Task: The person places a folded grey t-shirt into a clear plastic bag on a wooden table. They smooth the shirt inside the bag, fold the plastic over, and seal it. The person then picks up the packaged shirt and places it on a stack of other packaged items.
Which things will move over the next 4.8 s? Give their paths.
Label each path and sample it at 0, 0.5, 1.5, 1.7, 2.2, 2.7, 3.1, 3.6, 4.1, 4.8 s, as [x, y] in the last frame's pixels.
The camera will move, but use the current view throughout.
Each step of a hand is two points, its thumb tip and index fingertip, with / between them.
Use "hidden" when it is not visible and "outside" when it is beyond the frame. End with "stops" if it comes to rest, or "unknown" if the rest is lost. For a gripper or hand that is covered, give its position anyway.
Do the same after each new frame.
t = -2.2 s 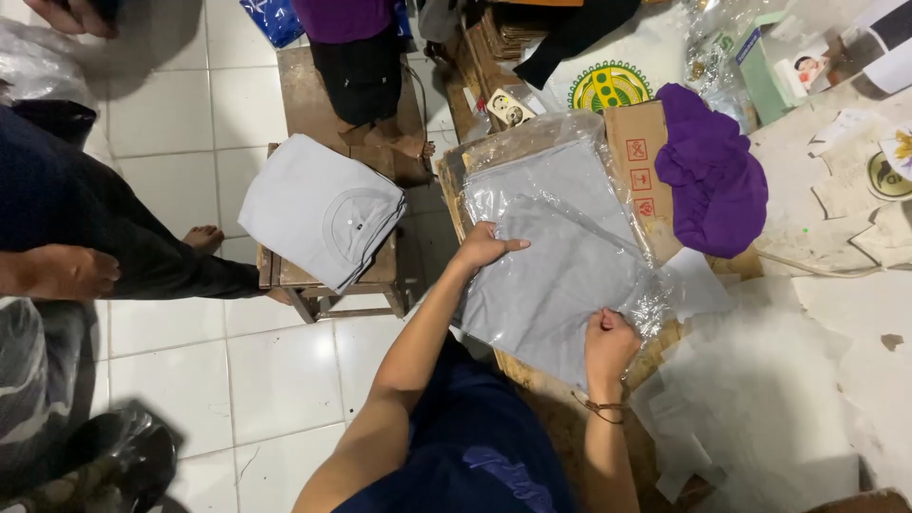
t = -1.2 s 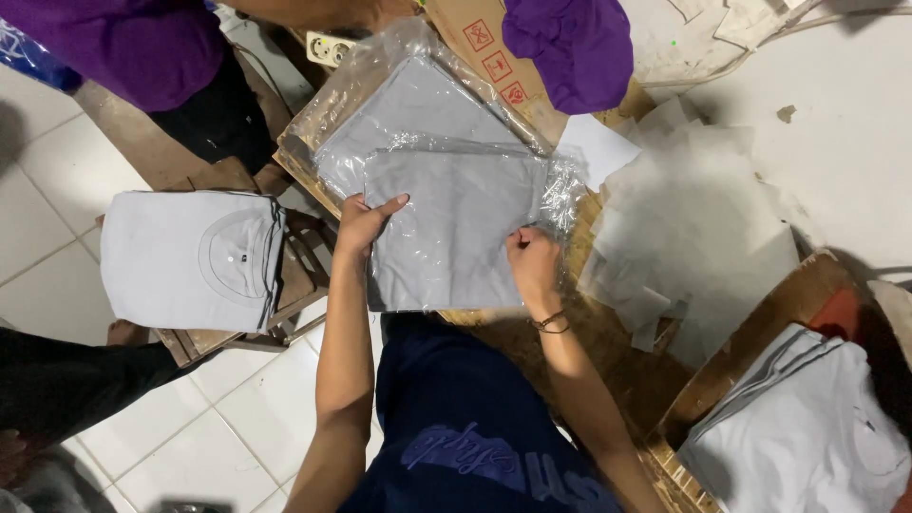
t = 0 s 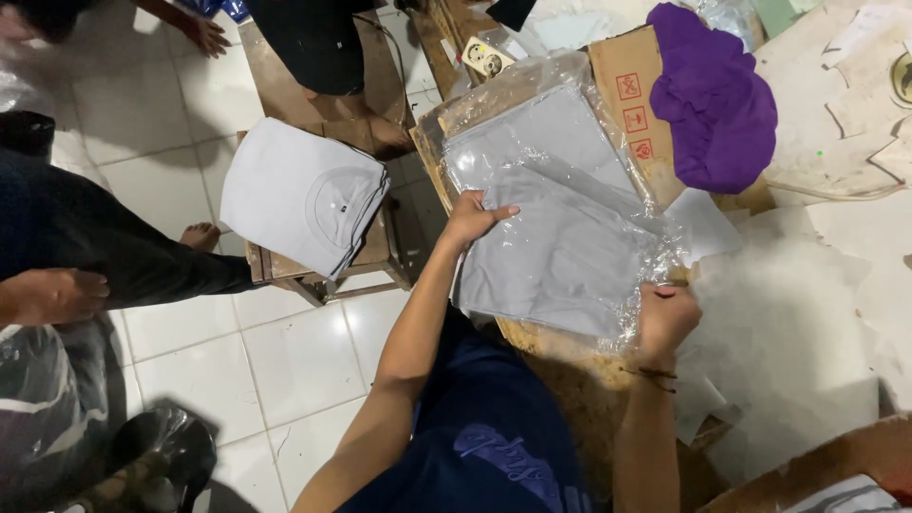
folded grey t-shirt: [553, 256] [553, 260] [573, 253] [545, 260] [559, 257] [549, 262] [715, 299] [685, 392] [642, 401] [642, 401]
folded grey t-shirt: hidden hidden hidden hidden hidden hidden hidden hidden [609, 292] [825, 322]
clear plastic bag: [564, 259] [565, 261] [584, 257] [555, 266] [573, 261] [558, 261] [544, 247] [523, 221] [457, 224] [548, 251]
clear plastic bag: hidden hidden hidden hidden hidden hidden hidden hidden [611, 294] [828, 320]
left hand: [522, 213]/[512, 209] [511, 214]/[502, 211] [528, 205]/[513, 209] [496, 214]/[488, 209] [524, 210]/[513, 209] [483, 181]/[478, 212] [483, 168]/[482, 197] [467, 197]/[453, 194] [398, 205]/[382, 204] [501, 217]/[490, 210]
right hand: [652, 289]/[656, 292] [675, 243]/[739, 246] [627, 324]/[677, 330] [703, 349]/[714, 340] [642, 281]/[640, 272] [620, 291]/[636, 287] [791, 369]/[809, 390] [625, 427]/[631, 384] [598, 268]/[609, 268] [860, 340]/[891, 356]

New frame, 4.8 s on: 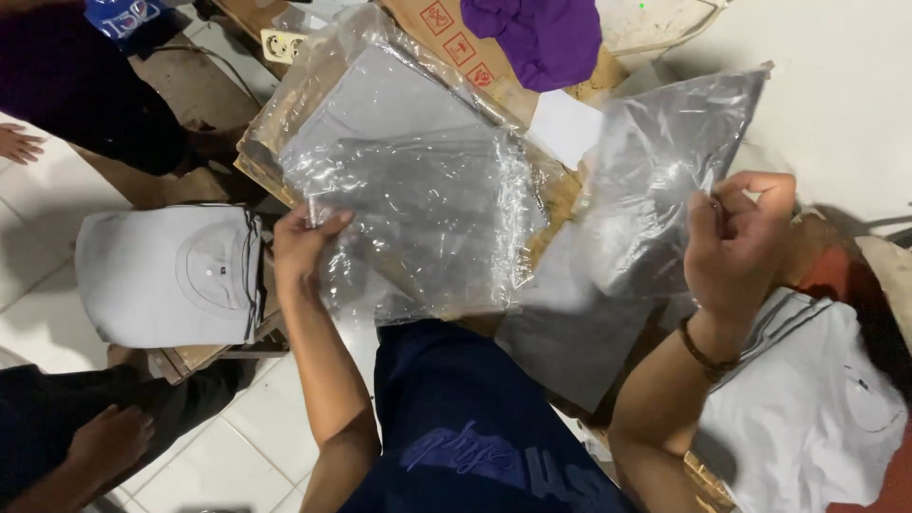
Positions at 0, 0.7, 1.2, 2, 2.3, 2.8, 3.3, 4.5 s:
folded grey t-shirt: [670, 185] [444, 217] [445, 225] [456, 227] [458, 221] [456, 220] [458, 220] [553, 185]
clear plastic bag: [673, 182] [447, 220] [457, 226] [466, 224] [467, 221] [463, 218] [465, 217] [401, 187]
left hand: [352, 214]/[336, 213] [377, 197]/[376, 200] [379, 188]/[377, 197] [383, 186]/[380, 190] [383, 184]/[379, 186] [381, 188]/[378, 188] [380, 184]/[377, 184] [289, 171]/[301, 197]
right hand: [702, 191]/[729, 196] [520, 204]/[537, 177] [507, 219]/[513, 212] [518, 217]/[519, 218] [585, 207]/[584, 197] [495, 215]/[487, 192] [541, 235]/[542, 226] [625, 196]/[637, 171]

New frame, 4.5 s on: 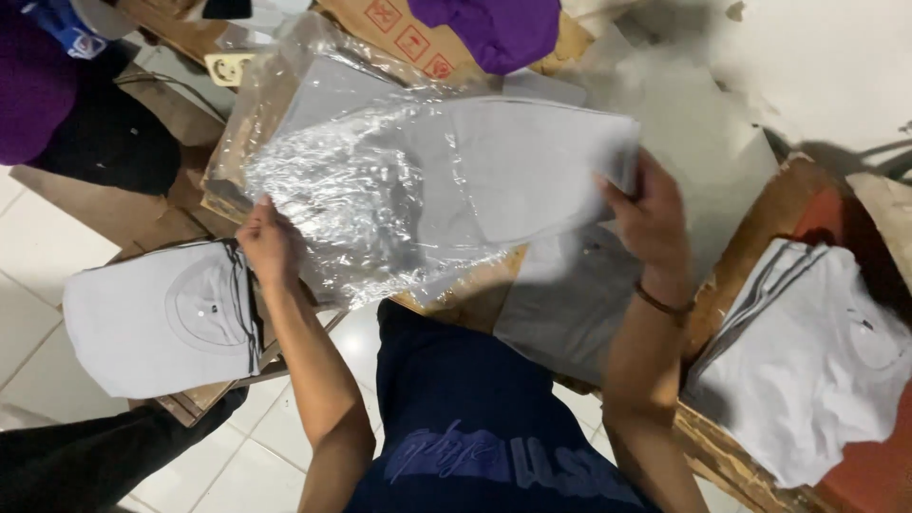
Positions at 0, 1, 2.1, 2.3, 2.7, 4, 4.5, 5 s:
folded grey t-shirt: [530, 174] [579, 299] stops
folded grey t-shirt: hidden [486, 226] [601, 122] [464, 175] [417, 226] [415, 232] [430, 230] [419, 245]
clear plastic bag: [378, 200] [310, 268] [422, 228] [362, 283] hidden hidden hidden hidden
clear plastic bag: hidden [488, 226] [603, 130] [473, 177] [425, 226] [425, 231] [441, 228] [426, 242]
left hand: [260, 203]/[278, 227] [218, 287]/[199, 285] [339, 218]/[335, 223] [327, 224]/[342, 222] [292, 208]/[323, 203] [341, 215]/[338, 233] [339, 217]/[337, 225] [325, 221]/[303, 253]
right hand: [603, 180]/[612, 153] [490, 222]/[488, 233] [632, 135]/[682, 149] [582, 159]/[620, 138] [490, 204]/[503, 205] [480, 215]/[483, 214] [458, 214]/[455, 200] [454, 199]/[438, 179]

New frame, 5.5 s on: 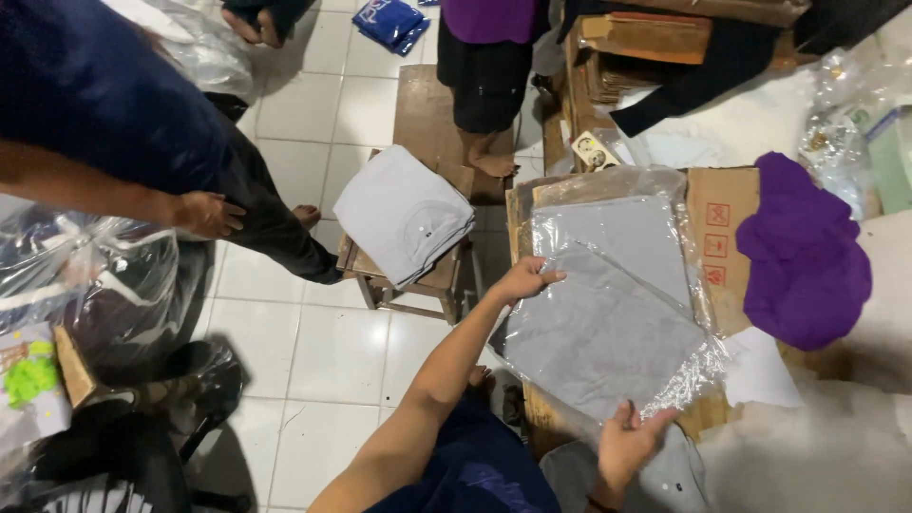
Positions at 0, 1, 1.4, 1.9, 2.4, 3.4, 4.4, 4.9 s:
folded grey t-shirt: [606, 335] [591, 337] [587, 334] [576, 333] [574, 336] [895, 506] [632, 501] [632, 501]
folded grey t-shirt: hidden hidden hidden hidden hidden hidden [630, 375] [755, 367]
clear plastic bag: [613, 339] [601, 343] [597, 342] [585, 341] [581, 344] [589, 299] [509, 316] [564, 344]
clear plastic bag: hidden hidden hidden hidden hidden hidden [633, 377] [762, 371]
left hand: [566, 274]/[538, 279] [559, 274]/[553, 276] [553, 254]/[557, 267] [543, 242]/[543, 261] [538, 246]/[536, 259] [514, 221]/[501, 244] [457, 281]/[448, 275] [508, 285]/[487, 265]
right hand: [627, 403]/[677, 410] [665, 377]/[666, 370] [672, 371]/[676, 372] [700, 372]/[667, 361] [642, 383]/[656, 357] outside [640, 341]/[635, 355] [827, 402]/[826, 410]

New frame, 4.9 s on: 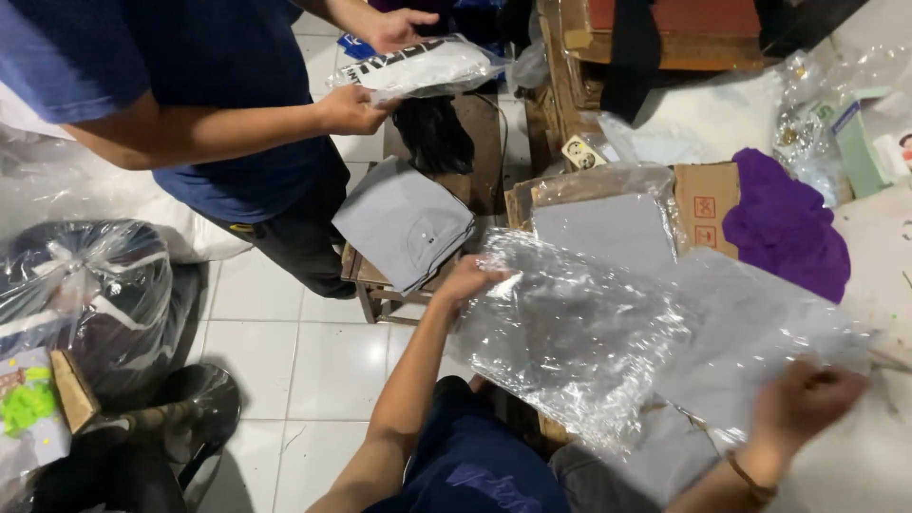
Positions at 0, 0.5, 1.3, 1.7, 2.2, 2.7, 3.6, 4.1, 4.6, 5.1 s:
folded grey t-shirt: [748, 342] [788, 344] [584, 312] [584, 316] [585, 323] [583, 324] [585, 320] [569, 325] [724, 367] [669, 507]
clear plastic bag: [567, 331] [598, 301] hidden hidden hidden hidden hidden hidden hidden hidden
clear plastic bag: [755, 345] [788, 348] [594, 314] [595, 319] [598, 328] [595, 329] [598, 325] [579, 331] [559, 299] [559, 293]
left hand: [511, 276]/[488, 260] [563, 261]/[559, 267] [548, 263]/[537, 265] [542, 263]/[532, 268] [542, 266]/[529, 273] [540, 266]/[527, 273] [549, 263]/[538, 270] [517, 257]/[519, 268] [495, 231]/[493, 249] [506, 251]/[493, 257]
right hand: [818, 369]/[817, 377] [861, 287]/[875, 284] [654, 317]/[675, 301] [646, 333]/[648, 330] [694, 350]/[701, 350] [705, 315]/[739, 307] [676, 376]/[682, 365] [613, 351]/[631, 349] [779, 408]/[802, 435] outside

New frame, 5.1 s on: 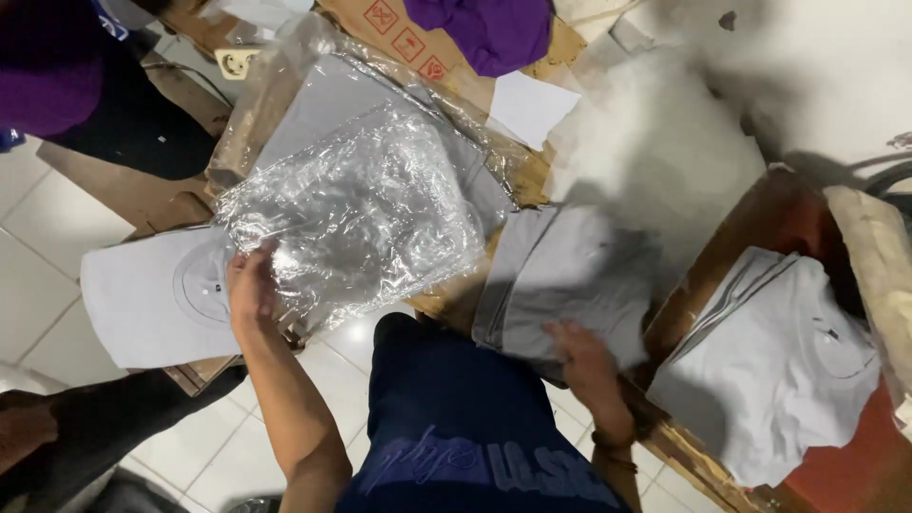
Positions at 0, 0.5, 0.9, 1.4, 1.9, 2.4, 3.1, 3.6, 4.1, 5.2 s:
folded grey t-shirt: [567, 285] [535, 294] stops
grey t-shirt in clear bag: hidden hidden [455, 228] [527, 196] [383, 222] [384, 230] [392, 225] [401, 222] [398, 225] [397, 230]
clear plastic bag: [349, 221] [325, 256] [312, 310] [403, 242] hidden hidden hidden hidden hidden hidden
left hand: [262, 242]/[259, 259] [249, 287]/[238, 290] [239, 346]/[230, 355] [316, 243]/[313, 241] [280, 239]/[280, 243] [228, 247]/[271, 221] [315, 234]/[317, 244] [325, 231]/[320, 233] stops
right hand: [568, 351]/[555, 345] [480, 215]/[477, 210] [444, 186]/[450, 184] [531, 172]/[532, 117] [441, 179]/[456, 147] [438, 193]/[450, 167] [454, 202]/[450, 207] [455, 201]/[458, 202] [457, 208]/[463, 213] [443, 204]/[446, 198]

